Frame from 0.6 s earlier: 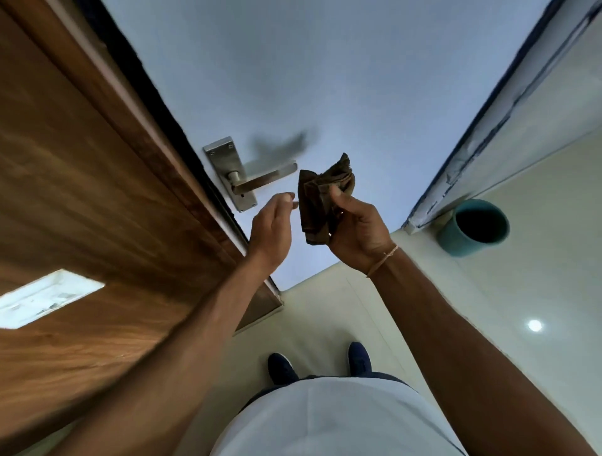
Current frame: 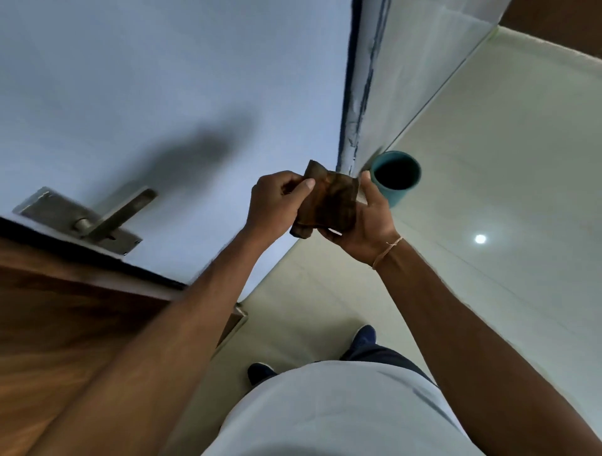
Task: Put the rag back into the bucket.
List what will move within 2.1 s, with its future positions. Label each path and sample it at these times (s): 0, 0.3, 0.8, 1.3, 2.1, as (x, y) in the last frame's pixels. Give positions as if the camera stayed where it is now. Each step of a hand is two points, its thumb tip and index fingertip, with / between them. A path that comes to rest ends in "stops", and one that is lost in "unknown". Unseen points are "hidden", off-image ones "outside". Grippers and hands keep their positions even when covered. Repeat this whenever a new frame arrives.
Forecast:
brown rag: (328, 200) (394, 170) (441, 135) (451, 121) (404, 160)
left hand: (309, 181)/(307, 193) (371, 155)/(372, 164) (424, 131)/(420, 134) (443, 110)/(430, 133) (397, 159)/(392, 157)
right hand: (362, 174)/(326, 188) (413, 177)/(407, 176) (457, 137)/(450, 136) (464, 129)/(455, 111) (408, 157)/(414, 156)

